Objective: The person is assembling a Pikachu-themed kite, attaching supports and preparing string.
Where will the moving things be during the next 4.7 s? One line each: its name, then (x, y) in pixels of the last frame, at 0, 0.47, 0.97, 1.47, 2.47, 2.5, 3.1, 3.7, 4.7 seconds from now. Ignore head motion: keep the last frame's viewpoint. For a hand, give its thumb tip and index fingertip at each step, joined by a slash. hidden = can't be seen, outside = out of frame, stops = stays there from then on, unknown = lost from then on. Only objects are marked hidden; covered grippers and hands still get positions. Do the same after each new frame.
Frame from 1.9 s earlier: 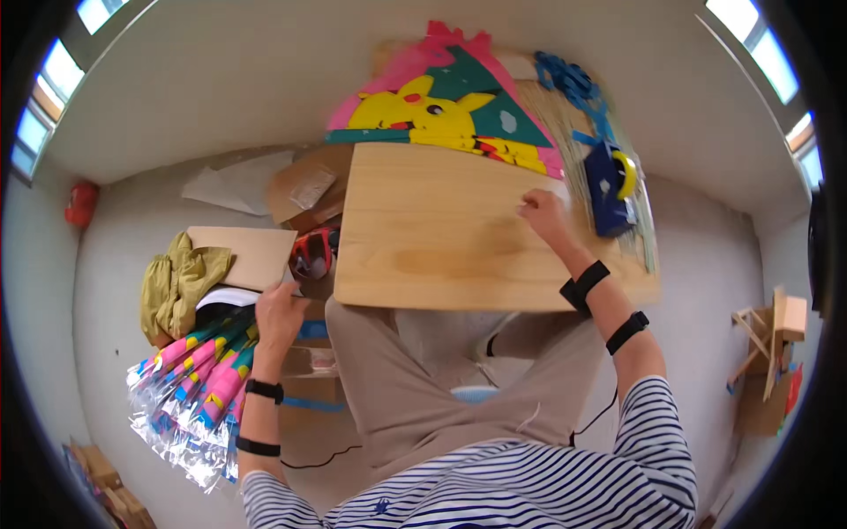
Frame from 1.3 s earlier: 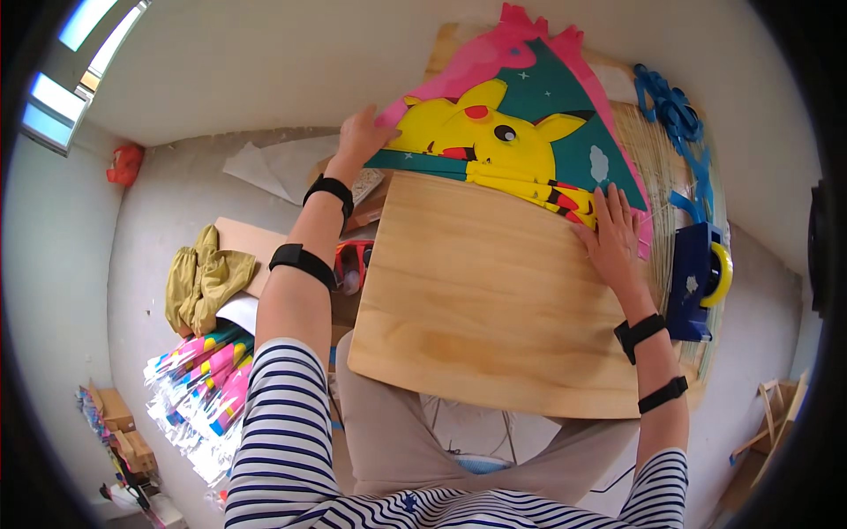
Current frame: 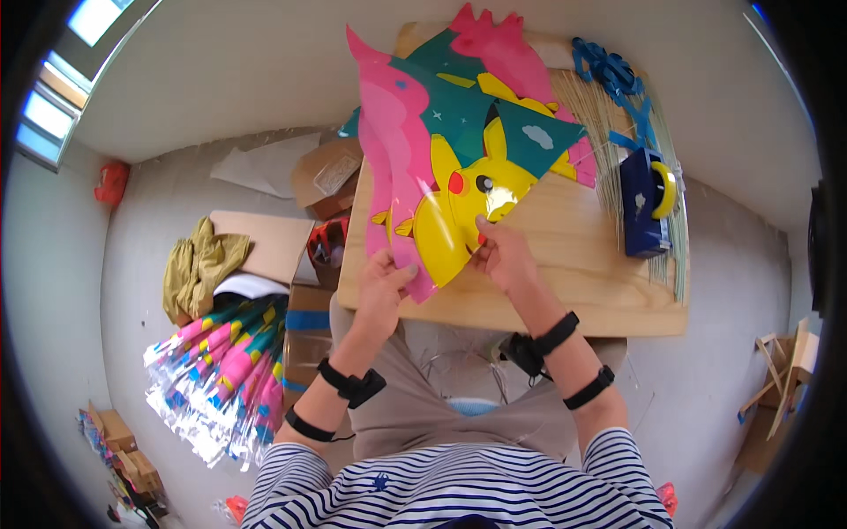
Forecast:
Pikachu kite sheet: (457, 172) (502, 270) (520, 278) (521, 321) (476, 287) (475, 290) (537, 401) (520, 500) (514, 508)
Pikachu kite sheet: hidden (472, 148) (466, 100) stops
left hand: (414, 265)/(413, 251) (424, 257)/(418, 219) (403, 155)/(397, 149) (413, 293)/(427, 291) (375, 302)/(387, 283) (371, 302)/(384, 281) (527, 387)/(529, 321) (470, 426)/(491, 317) (504, 425)/(500, 377)
right hand: (481, 223)/(476, 221) (561, 324)/(555, 311) (570, 351)/(566, 342) (574, 367)/(570, 362) (574, 209)/(580, 200) (584, 215)/(589, 207) (515, 324)/(501, 270) (550, 443)/(545, 416) (502, 466)/(540, 413)

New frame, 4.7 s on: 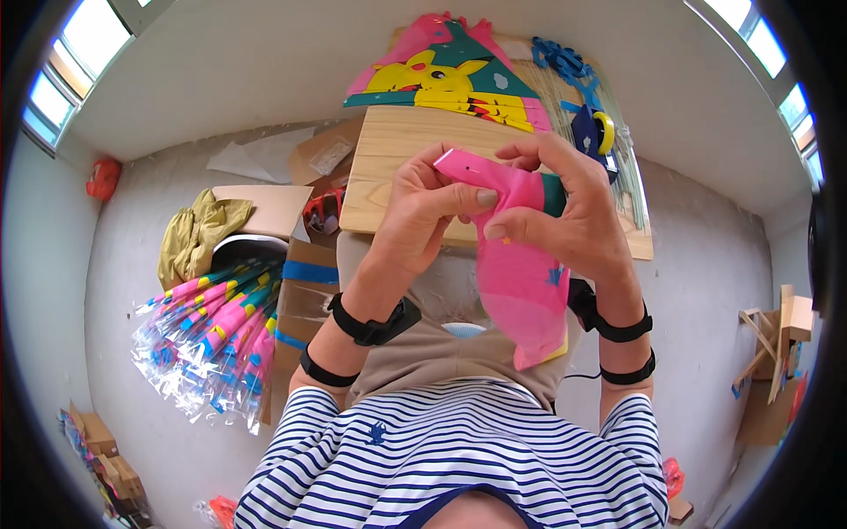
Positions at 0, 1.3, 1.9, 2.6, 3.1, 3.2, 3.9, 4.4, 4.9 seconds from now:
Pikachu kite sheet: (519, 251) (501, 187) (483, 204) (482, 216) (473, 228) (476, 221) (435, 187) (450, 189) (461, 180)
left hand: (490, 193)/(479, 159) (263, 156)/(256, 157) (274, 154)/(270, 157) (271, 165)/(265, 165) (425, 209)/(429, 174) (455, 226)/(465, 186) (426, 207)/(389, 184) (415, 217)/(388, 186) (422, 222)/(392, 179)
right hand: (497, 224)/(510, 159) (710, 244)/(709, 240) (674, 264)/(674, 262) (660, 274)/(659, 272) (652, 270)/(652, 268) (652, 267)/(651, 265) (459, 239)/(461, 190) (523, 236)/(525, 194) (489, 299)/(483, 291)

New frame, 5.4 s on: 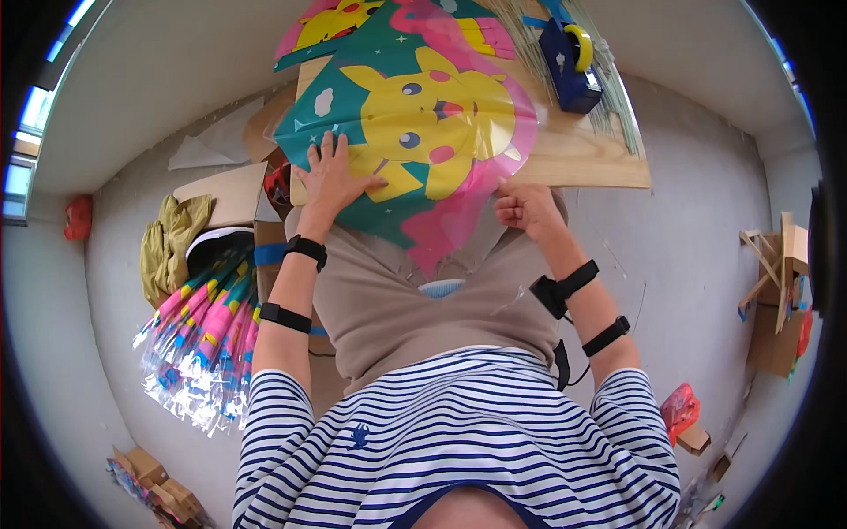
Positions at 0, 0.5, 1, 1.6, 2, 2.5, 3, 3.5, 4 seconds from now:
Pikachu kite sheet: (421, 119) (434, 135) (431, 140) (437, 142) (440, 143) (439, 140) (440, 145) (438, 145) (457, 150)
left hand: (382, 184)/(339, 135) (387, 208)/(351, 157) (433, 232)/(424, 170) (424, 201)/(417, 164) (398, 198)/(381, 162) (305, 194)/(272, 173) (401, 209)/(380, 161) (408, 213)/(384, 161) (429, 226)/(412, 169)
right hand: (503, 178)/(505, 190) (512, 212)/(515, 218) (456, 152)/(464, 121) (425, 185)/(431, 145) (422, 197)/(424, 154) (421, 199)/(422, 154) (441, 196)/(450, 152) (537, 172)/(558, 145) (424, 212)/(426, 168)

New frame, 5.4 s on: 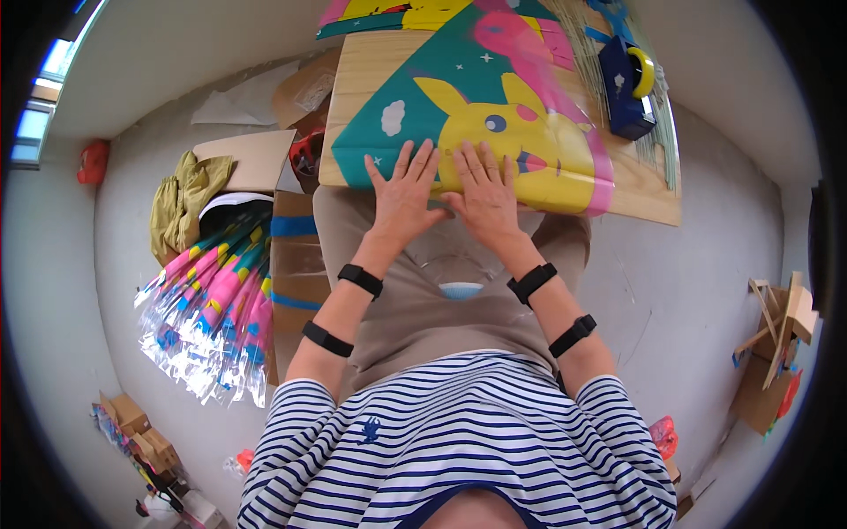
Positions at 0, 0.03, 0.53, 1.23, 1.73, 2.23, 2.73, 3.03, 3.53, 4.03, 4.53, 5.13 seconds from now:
thin pale support stick: hidden hidden hidden hidden hidden (639, 90) (651, 103) (689, 173) (485, 154) (494, 159) (486, 155) (484, 156)
left hand: (442, 210)/(434, 153) (444, 210)/(435, 153) (372, 192)/(339, 142) (416, 213)/(401, 154) unknown
right hand: (446, 196)/(457, 153) (446, 197)/(458, 154) (447, 199)/(460, 154) (597, 204)/(621, 189) (632, 146)/(635, 146) (648, 150)/(644, 145) (667, 162)/(664, 160) (702, 261)/(699, 263) (584, 191)/(583, 189) (544, 166)/(542, 169) (565, 169)/(563, 168) (589, 182)/(589, 177)

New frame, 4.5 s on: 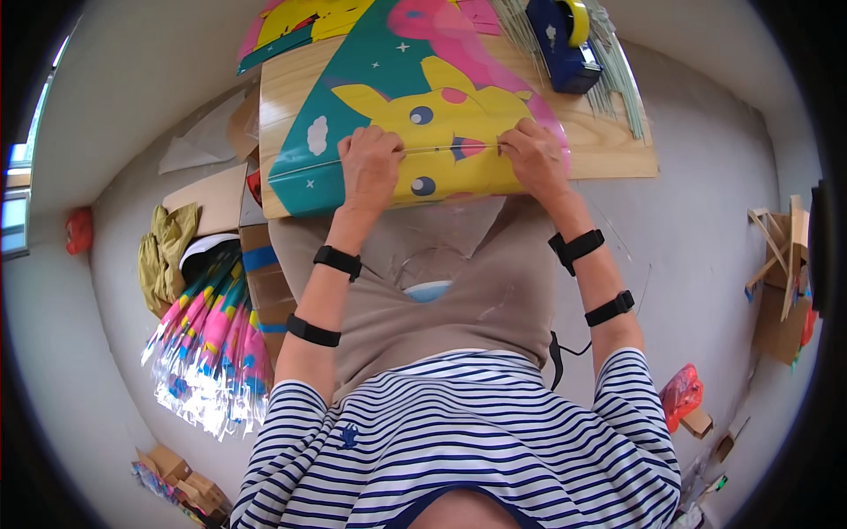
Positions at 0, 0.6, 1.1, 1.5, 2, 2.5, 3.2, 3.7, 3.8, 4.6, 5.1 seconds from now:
left hand: (402, 153)/(400, 151) (395, 155)/(394, 153) (385, 155)/(384, 153) (389, 155)/(388, 153) (390, 153)/(387, 152) (391, 155)/(390, 152) (396, 154)/(394, 153) (353, 153)/(354, 149) (372, 156)/(374, 153) (379, 154)/(379, 153) (380, 154)/(381, 153)
right hand: (509, 144)/(506, 143) (541, 151)/(539, 146) (541, 152)/(537, 147) (542, 154)/(537, 147) (541, 154)/(536, 146) (540, 154)/(537, 148) (450, 194)/(454, 146) (450, 202)/(456, 144) stops

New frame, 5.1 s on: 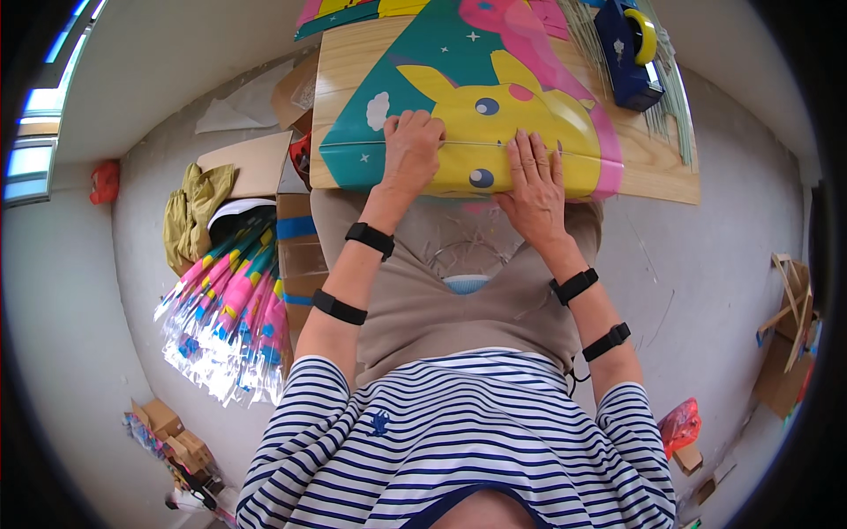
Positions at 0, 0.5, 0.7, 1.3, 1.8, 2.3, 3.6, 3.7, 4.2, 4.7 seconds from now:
thin pale support stick: hidden hidden hidden hidden hidden hidden hidden (652, 49) (654, 22) (590, 33)
left hand: (439, 139)/(441, 138) (435, 140)/(435, 138) (431, 140)/(432, 140) (430, 141)/(433, 139) (429, 144)/(430, 142) (441, 177)/(439, 175) (449, 201)/(449, 197) (456, 204)/(456, 199) (460, 201)/(459, 197) (484, 73)/(486, 53)
right hand: (503, 197)/(515, 141) (503, 198)/(514, 142) (502, 198)/(515, 142) (500, 196)/(514, 143) (505, 196)/(521, 142) (605, 116)/(612, 122) (658, 108)/(656, 105) (665, 104)/(662, 101) (687, 78)/(680, 80) (672, 221)/(667, 222)

